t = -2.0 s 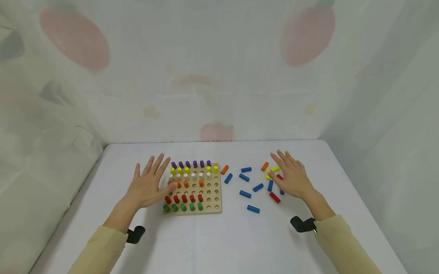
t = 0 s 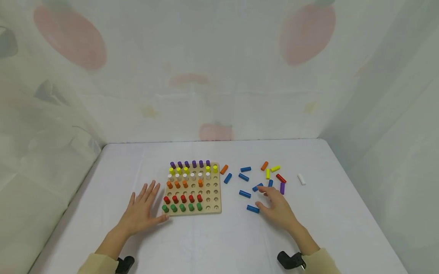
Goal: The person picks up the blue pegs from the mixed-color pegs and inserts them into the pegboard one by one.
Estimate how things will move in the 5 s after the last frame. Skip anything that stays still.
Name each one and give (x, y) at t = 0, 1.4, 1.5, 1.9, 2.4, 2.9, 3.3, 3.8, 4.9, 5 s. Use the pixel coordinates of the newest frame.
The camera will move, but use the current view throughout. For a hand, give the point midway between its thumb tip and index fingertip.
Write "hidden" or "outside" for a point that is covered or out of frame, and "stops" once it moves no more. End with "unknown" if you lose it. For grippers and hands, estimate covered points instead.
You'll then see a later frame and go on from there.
blue wooden peg: (253, 209) (253, 209) (253, 209) (253, 209) (253, 209) (253, 208) (254, 207) (254, 205) (243, 195) (241, 193)
right hand: (252, 197) (247, 209) (247, 209) (247, 210) (249, 211) (249, 211) (251, 210) (251, 208) (238, 195) (236, 193)

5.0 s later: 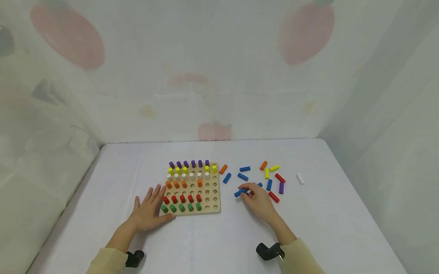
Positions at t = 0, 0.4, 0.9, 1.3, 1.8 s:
blue wooden peg: (241, 193) (233, 188) (223, 187) (214, 184) (203, 183)
right hand: (235, 193) (228, 189) (217, 186) (208, 181) (199, 182)

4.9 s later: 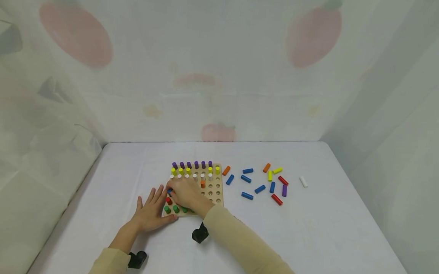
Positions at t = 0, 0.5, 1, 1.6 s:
right hand: (162, 192) (162, 190) (167, 183) (182, 179)

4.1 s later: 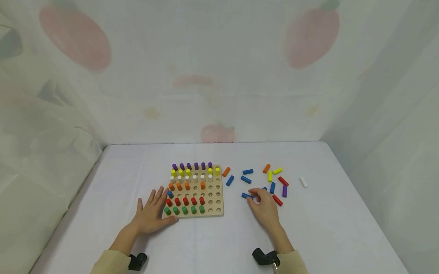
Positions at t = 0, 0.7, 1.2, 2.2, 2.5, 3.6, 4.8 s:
blue wooden peg: (247, 196) (247, 197) (248, 196) (246, 190) (242, 189) (217, 183) (190, 188)
right hand: (243, 196) (242, 198) (242, 198) (240, 192) (236, 191) (210, 183) (184, 188)

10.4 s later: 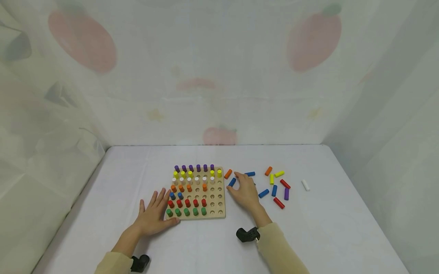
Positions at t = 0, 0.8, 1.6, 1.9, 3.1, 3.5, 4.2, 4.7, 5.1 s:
blue wooden peg: (232, 183) (232, 182) (234, 182) (233, 181) (228, 178) (226, 179) (221, 179) (216, 182) (207, 185)
right hand: (226, 180) (226, 183) (227, 182) (226, 182) (219, 178) (218, 179) (215, 176) (209, 179) (200, 181)

